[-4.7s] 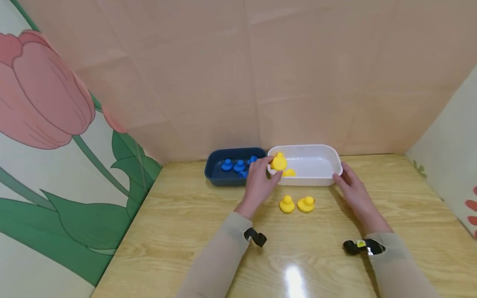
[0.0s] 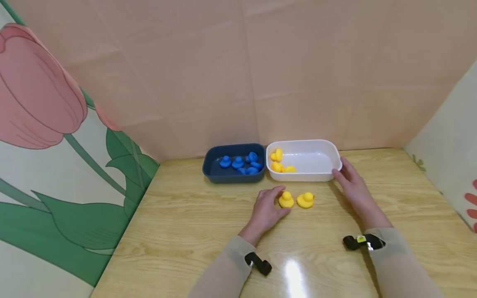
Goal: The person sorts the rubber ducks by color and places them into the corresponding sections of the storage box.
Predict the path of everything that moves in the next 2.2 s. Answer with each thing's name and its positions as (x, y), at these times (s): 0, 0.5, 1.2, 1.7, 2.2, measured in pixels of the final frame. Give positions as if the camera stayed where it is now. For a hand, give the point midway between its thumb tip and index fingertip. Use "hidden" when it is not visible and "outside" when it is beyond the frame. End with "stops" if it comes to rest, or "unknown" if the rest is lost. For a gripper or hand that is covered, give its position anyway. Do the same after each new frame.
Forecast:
yellow rubber duck: (286, 199) (286, 199) (285, 196) (284, 187) (285, 168)
left hand: (297, 197) (297, 197) (297, 193) (296, 186) (298, 166)

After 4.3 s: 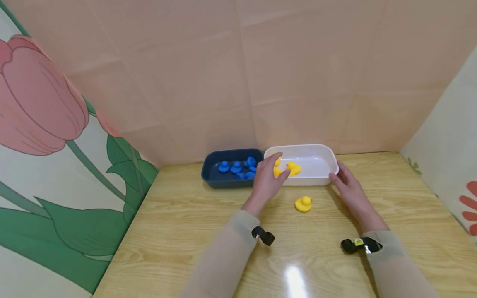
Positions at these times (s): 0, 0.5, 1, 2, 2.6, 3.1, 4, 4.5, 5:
yellow rubber duck: (303, 204) (303, 204) (303, 204) (303, 204) (303, 204) (303, 203) (303, 202) (298, 195) (291, 178)
left hand: (295, 161) (299, 174) (307, 187) (314, 201) (315, 202) (314, 202) (315, 199) (310, 193) (302, 176)

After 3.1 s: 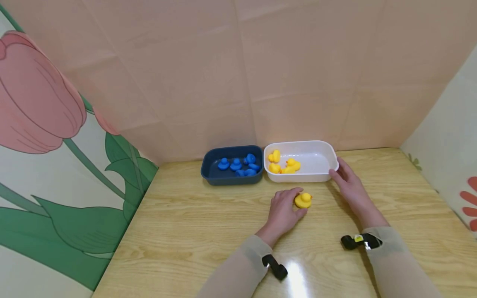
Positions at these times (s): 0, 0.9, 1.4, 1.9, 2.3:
yellow rubber duck: (303, 200) (303, 199) (298, 192) (291, 175) (286, 161)
left hand: (314, 199) (315, 196) (310, 190) (302, 173) (297, 160)

